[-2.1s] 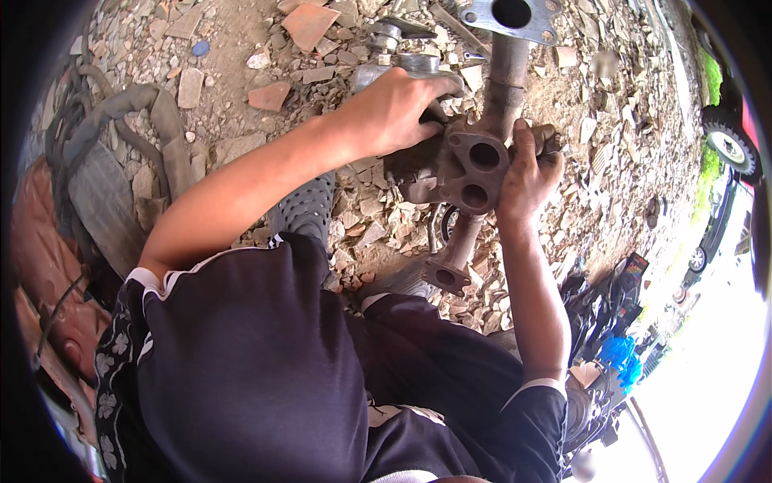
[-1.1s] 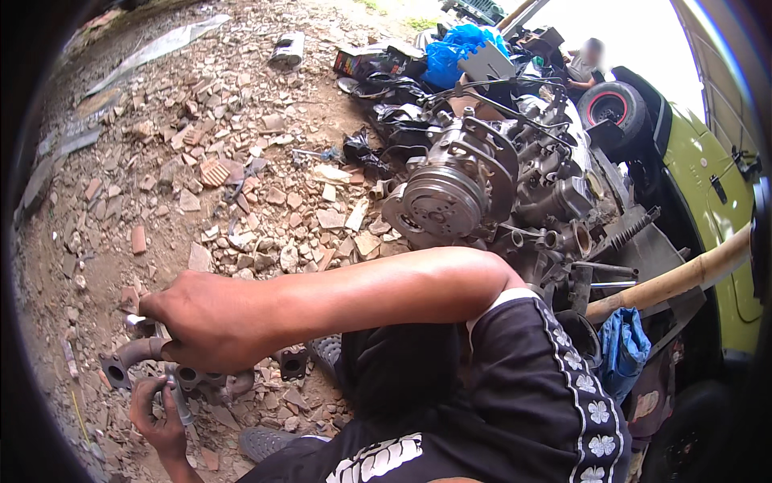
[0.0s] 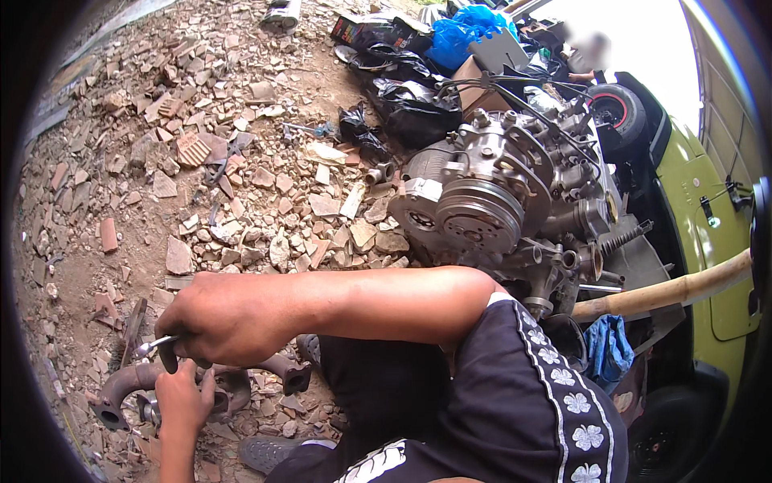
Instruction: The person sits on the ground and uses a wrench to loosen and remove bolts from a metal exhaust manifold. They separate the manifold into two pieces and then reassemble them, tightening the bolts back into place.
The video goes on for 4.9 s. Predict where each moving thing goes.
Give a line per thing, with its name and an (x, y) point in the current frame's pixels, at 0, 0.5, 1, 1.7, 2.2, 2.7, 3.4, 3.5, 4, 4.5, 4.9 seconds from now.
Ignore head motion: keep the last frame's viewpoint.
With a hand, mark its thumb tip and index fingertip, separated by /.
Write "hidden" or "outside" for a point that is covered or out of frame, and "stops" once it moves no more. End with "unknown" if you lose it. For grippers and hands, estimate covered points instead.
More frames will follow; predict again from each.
rusty exhaust manifold: (217, 384) (215, 366) (216, 366) (202, 367) stops
small steel wrench: (154, 347) (160, 239) (299, 379) (502, 334) (524, 345) (520, 371) (543, 351) (547, 347) (572, 321) (486, 169) (481, 147)
left hand: (208, 376)/(197, 367) (204, 380)/(193, 367) (241, 400)/(225, 392) unknown
right hand: (187, 350)/(179, 347) (172, 261)/(179, 259) (298, 394)/(303, 384) (507, 334)/(489, 343) (528, 359)/(516, 360) (522, 383)/(511, 383) outside (544, 473)/(542, 472) (582, 339)/(558, 342) (492, 158)/(481, 186) (474, 124)/(471, 159)

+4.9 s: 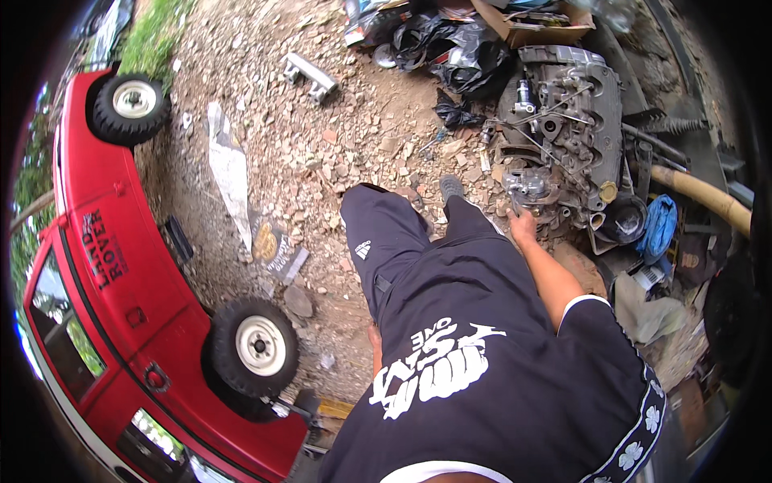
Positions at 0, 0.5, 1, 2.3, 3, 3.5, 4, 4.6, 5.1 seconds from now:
small steel wrench: (515, 205) (461, 261) (408, 310) (421, 186) (378, 193) (403, 190) (402, 187) (409, 187) (408, 173)
small flat metal gasket: hidden hidden hidden hidden (412, 185) hidden hidden (406, 185) (395, 164)
left hand: (373, 308)/(377, 306) (252, 123)/(254, 127) (343, 140)/(350, 139) (381, 161)/(385, 158) (384, 162)/(390, 158) (380, 158)/(385, 154) (378, 158)/(384, 155) (380, 160)/(386, 157) (395, 160)/(397, 157)
right hand: (506, 209)/(515, 206) (439, 292)/(435, 298) (404, 299)/(398, 299) (416, 186)/(425, 186) (383, 197)/(385, 192) (401, 193)/(407, 192) (400, 190)/(409, 189) (401, 183)/(405, 187) (393, 169)/(396, 169)

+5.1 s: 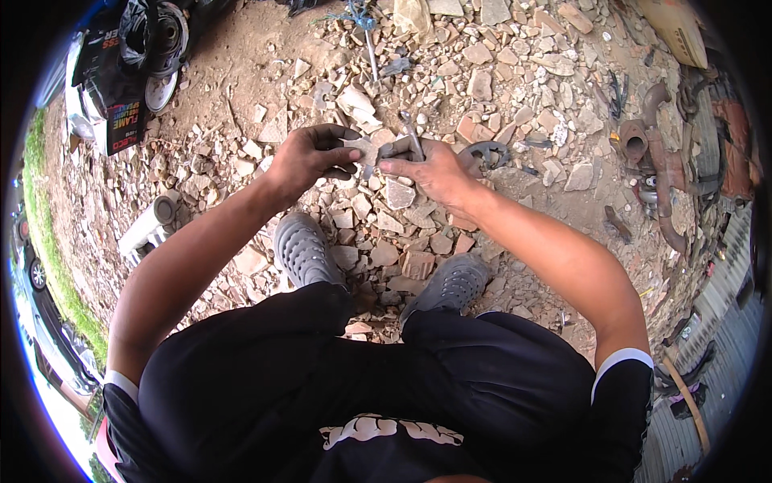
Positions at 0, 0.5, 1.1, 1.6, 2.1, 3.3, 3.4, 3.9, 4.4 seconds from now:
small steel wrench: (413, 135) (413, 143) (414, 168) (403, 197) (403, 197) (569, 380) (548, 466) hidden hidden
small flat metal gasket: (369, 156) (393, 171) (355, 83) (355, 83) (355, 83) hidden hidden hidden hidden
left hand: (357, 151)/(356, 141) (323, 136)/(326, 131) (304, 160)/(336, 126) (322, 163)/(355, 143) (316, 171)/(335, 157) (227, 342)/(231, 346) (211, 397)/(219, 397) unknown
right hand: (380, 168)/(385, 162) (399, 177)/(398, 165) (426, 171)/(411, 138) (429, 209)/(409, 177) (420, 206)/(406, 168) (559, 378)/(554, 378) (545, 461)/(549, 451) outside (715, 380)/(691, 379)

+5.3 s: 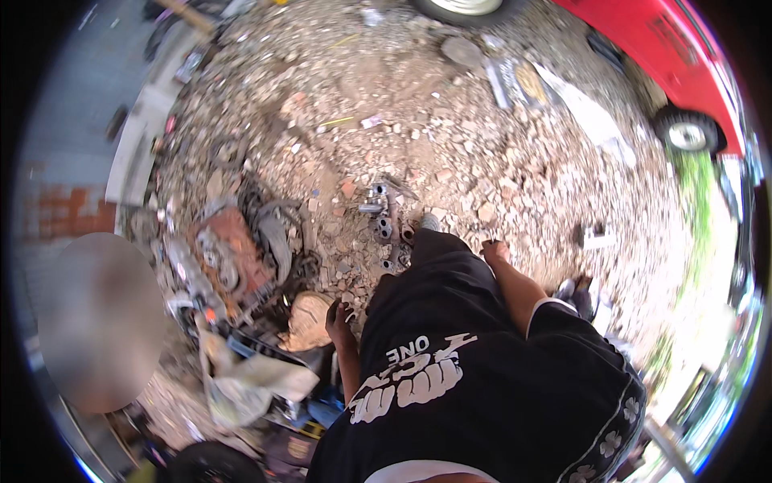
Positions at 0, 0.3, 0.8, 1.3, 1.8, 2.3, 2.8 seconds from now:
small steel wrench: hidden (474, 264) (405, 356) (416, 338) (428, 284) (480, 225) (454, 212)
left hand: (339, 304)/(340, 300) (288, 251)/(287, 250) (302, 241)/(303, 243) (276, 252)/(278, 254) (388, 242)/(388, 241) (415, 225)/(423, 216) (386, 218)/(387, 208)
right hand: (480, 243)/(484, 246) (469, 260)/(474, 264) (396, 350)/(397, 350) (412, 335)/(414, 334) (427, 281)/(423, 279) (475, 222)/(481, 223) (453, 214)/(459, 208)

